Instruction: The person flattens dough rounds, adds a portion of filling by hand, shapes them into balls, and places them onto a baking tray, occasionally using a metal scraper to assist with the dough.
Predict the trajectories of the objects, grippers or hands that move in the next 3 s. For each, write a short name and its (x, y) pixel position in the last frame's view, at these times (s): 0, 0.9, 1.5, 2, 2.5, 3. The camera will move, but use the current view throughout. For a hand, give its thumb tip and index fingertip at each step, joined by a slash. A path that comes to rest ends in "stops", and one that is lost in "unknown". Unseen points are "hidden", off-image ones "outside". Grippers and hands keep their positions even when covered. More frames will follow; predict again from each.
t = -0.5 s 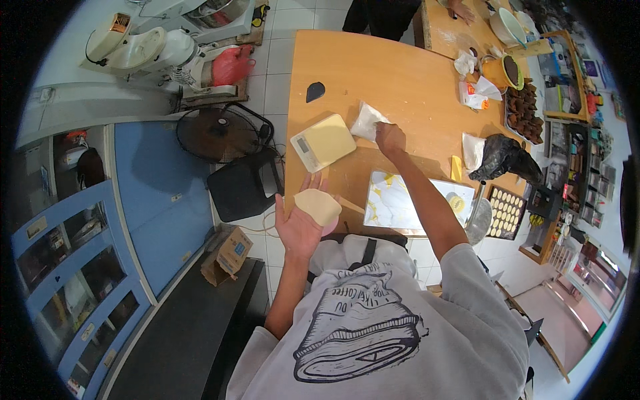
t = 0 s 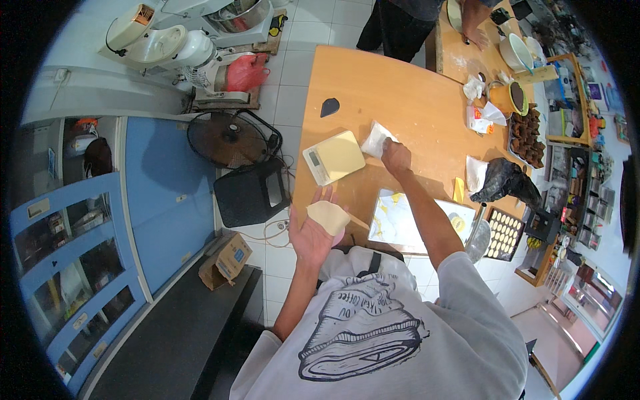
flat pale dough round: (328, 217) (347, 253) (339, 255) (340, 245) (330, 237) (331, 234)
left hand: (292, 206)/(321, 189) (314, 241)/(345, 222) (304, 246)/(335, 226) (306, 235)/(337, 214) (293, 227)/(325, 207) (295, 223)/(326, 203)
right hand: (386, 146)/(387, 145) (485, 265)/(492, 259) (511, 283)/(520, 277) (501, 288)/(510, 281) (513, 291)/(520, 287) (529, 294)/(537, 290)

